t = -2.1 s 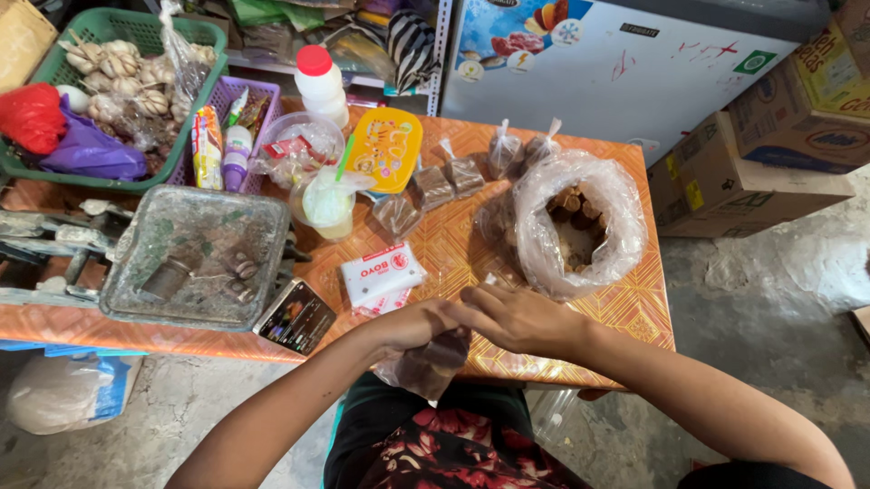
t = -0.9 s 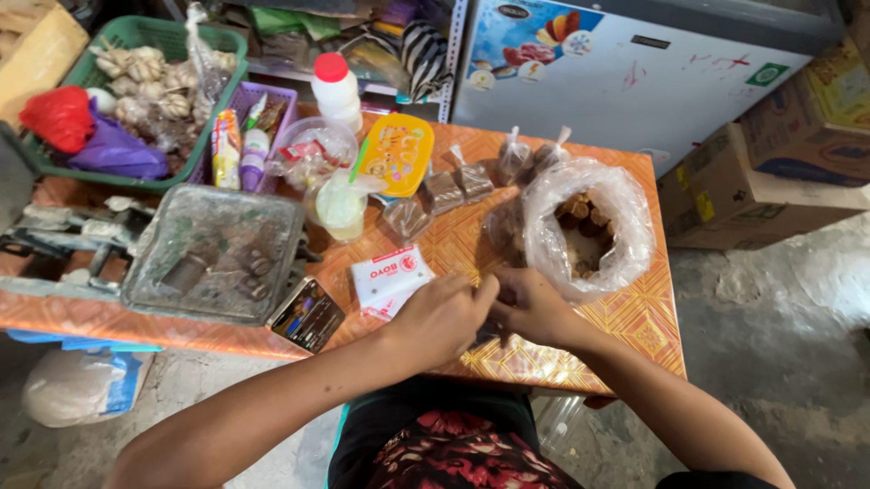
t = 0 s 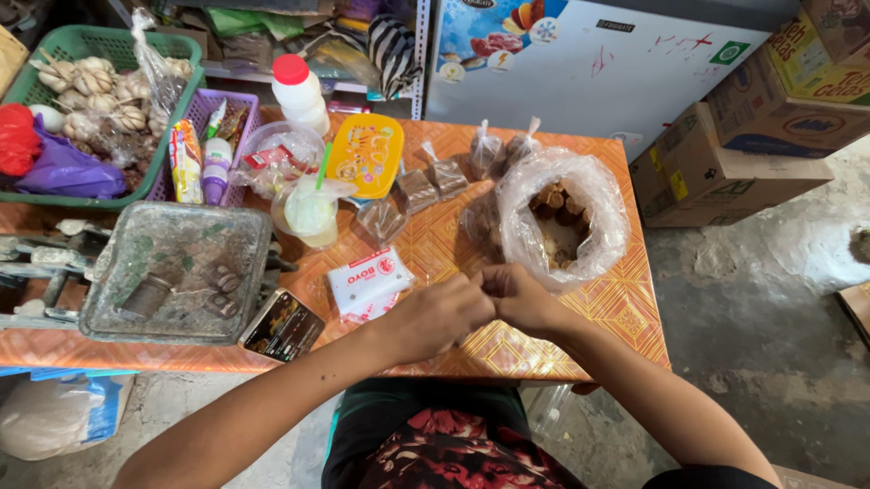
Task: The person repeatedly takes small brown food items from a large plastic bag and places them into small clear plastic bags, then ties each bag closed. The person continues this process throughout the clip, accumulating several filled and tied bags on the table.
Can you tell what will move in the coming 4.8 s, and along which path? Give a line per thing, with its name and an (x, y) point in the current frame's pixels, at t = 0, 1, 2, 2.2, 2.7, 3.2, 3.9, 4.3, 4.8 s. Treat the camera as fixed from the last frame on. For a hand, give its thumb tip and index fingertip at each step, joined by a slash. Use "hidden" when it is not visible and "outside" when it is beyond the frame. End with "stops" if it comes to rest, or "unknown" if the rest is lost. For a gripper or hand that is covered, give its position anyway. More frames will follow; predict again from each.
left hand: (473, 321)/(479, 311) (432, 302)/(423, 284) (433, 303)/(431, 287) (441, 303)/(438, 294) (446, 299)/(440, 298) (444, 297)/(439, 294) (437, 303)/(434, 294) (436, 298)/(435, 291) (434, 305)/(431, 300)
right hand: (472, 302)/(465, 300) (444, 320)/(436, 309) (450, 301)/(449, 284) (448, 303)/(449, 294) (448, 298)/(450, 292) (450, 295)/(453, 289) (449, 304)/(450, 298) (449, 304)/(447, 295) (444, 309)/(445, 297)

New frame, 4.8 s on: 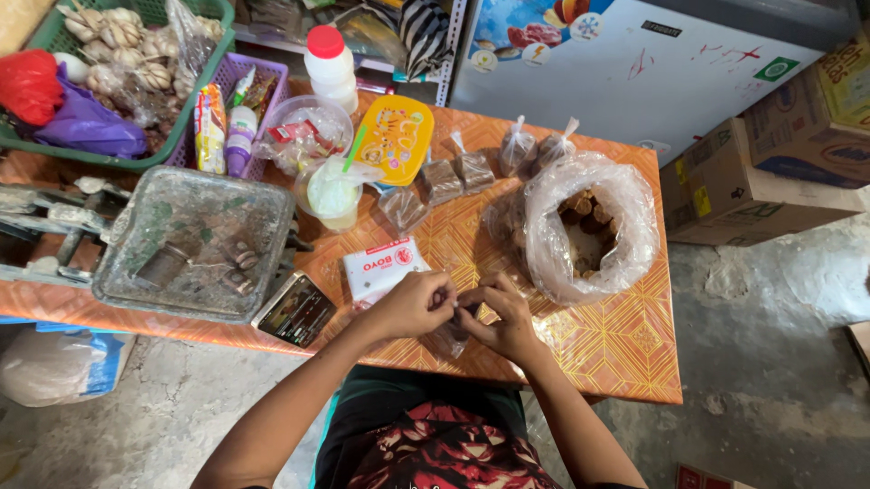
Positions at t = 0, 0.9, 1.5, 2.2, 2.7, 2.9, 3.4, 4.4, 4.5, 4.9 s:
small clear bag filled with brown blocks: (451, 334) (455, 324) (460, 330) (452, 336) (452, 296) (470, 187) (485, 131) (462, 154) (467, 156) (469, 158)
left hand: (451, 308)/(448, 303) (479, 314)/(464, 319) (482, 321)/(473, 318) (474, 318)/(464, 325) (467, 304)/(445, 288) (432, 303)/(420, 276) (397, 312)/(393, 294) (380, 332)/(382, 321) stops
right hand: (461, 314)/(464, 302) (472, 310)/(482, 309) (470, 330)/(487, 312) (461, 323)/(471, 328) (470, 261)/(472, 275) (487, 152)/(501, 171) (495, 93)/(504, 100) (462, 136)/(457, 123) (468, 139)/(462, 131) (493, 119)/(476, 95)

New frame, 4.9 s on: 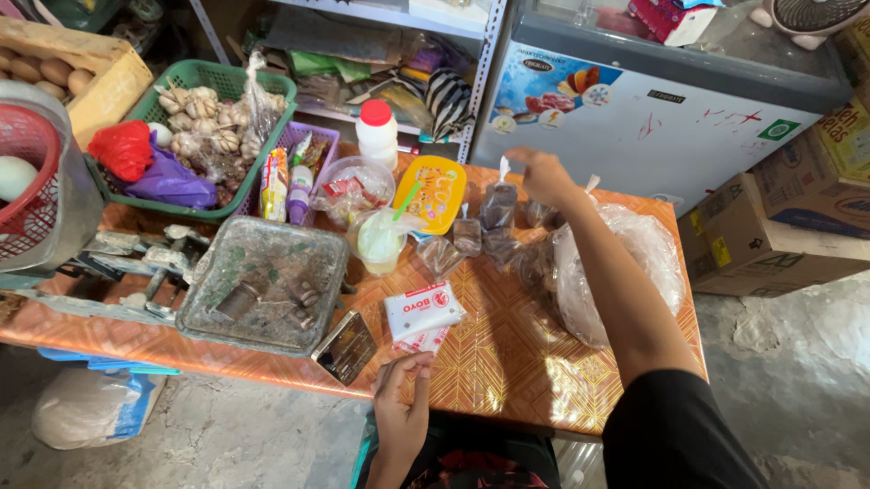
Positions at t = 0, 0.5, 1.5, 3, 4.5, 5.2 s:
white and red BOYO pack of plastic bags: (423, 310) (423, 310) (475, 335) (498, 347) (514, 369) (457, 332)
small translucent plastic bag: hidden hidden hidden (525, 357) (527, 371) (632, 303)
left hand: (425, 369)/(426, 357) (440, 363)/(440, 350) (494, 361)/(499, 303) (496, 371)/(517, 339) (523, 392)/(528, 344) (467, 349)/(473, 324)
right hand: (521, 172)/(505, 151) (474, 295)/(480, 303) (511, 366)/(511, 359) (538, 361)/(550, 362) (535, 368)/(543, 363) (700, 315)/(713, 324)

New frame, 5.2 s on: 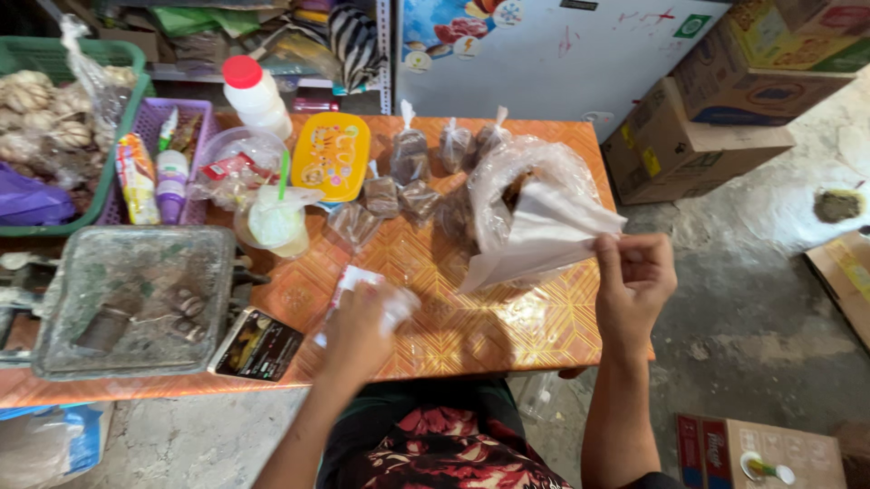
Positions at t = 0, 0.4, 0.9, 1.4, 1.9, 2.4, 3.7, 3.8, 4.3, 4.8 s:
white and red BOYO pack of plastic bags: (374, 302) (351, 296) stops
small translucent plastic bag: (537, 238) (505, 321) (480, 277) (467, 305) (445, 306) (441, 321) (439, 313) (444, 315) (431, 309) (434, 309)
brown palm sugar piece: hidden hidden hidden hidden hidden hidden hidden hidden (544, 249) (539, 225)
left hand: (390, 316)/(390, 289) (431, 272)/(433, 242) (458, 281)/(447, 283) (462, 325)/(450, 310) (425, 295)/(420, 285) (420, 308)/(418, 286) (425, 324)/(437, 319) (427, 321)/(439, 322) (427, 312)/(431, 301) (430, 309)/(434, 292)
right hand: (600, 238)/(613, 245) (541, 270)/(550, 259) (484, 284)/(495, 275) (482, 306)/(485, 308) (461, 300)/(471, 284) (461, 319)/(470, 301) (563, 271)/(550, 253) (548, 270)/(546, 244) (551, 241)/(560, 230) (548, 240)/(558, 216)

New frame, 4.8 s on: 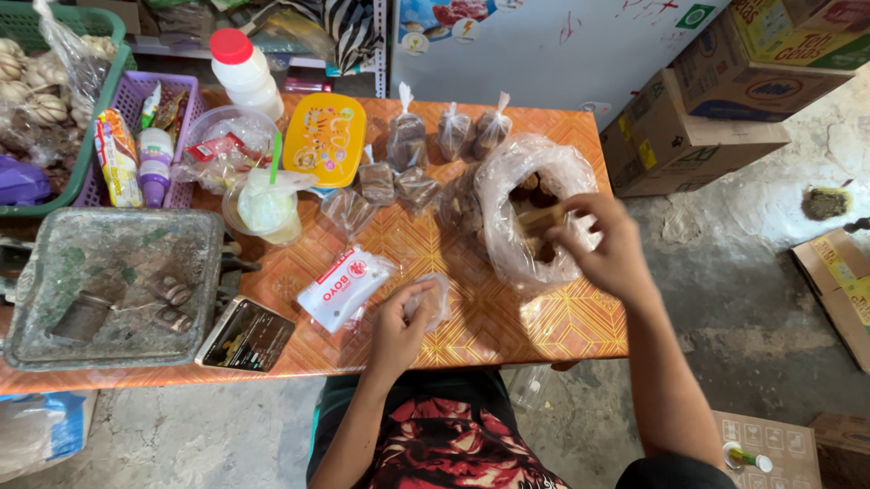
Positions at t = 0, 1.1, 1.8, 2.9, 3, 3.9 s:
small translucent plastic bag: (430, 302) (426, 297) (437, 298) (432, 305) (431, 307) (413, 306)
brown palm sugar piece: (541, 219) (432, 284) (441, 295) (434, 307) (435, 308) hidden
brown palm sugar piece: hidden hidden hidden (540, 237) (542, 238) (418, 297)
left hand: (426, 301)/(429, 284) (414, 290)/(425, 271) (421, 292)/(427, 289) (418, 302)/(425, 290) (417, 300)/(424, 289) (397, 306)/(407, 281)
right hand: (550, 234)/(562, 210) (430, 303)/(426, 280) (435, 304)/(439, 294) (532, 246)/(531, 227) (541, 238)/(543, 215) (416, 315)/(417, 293)

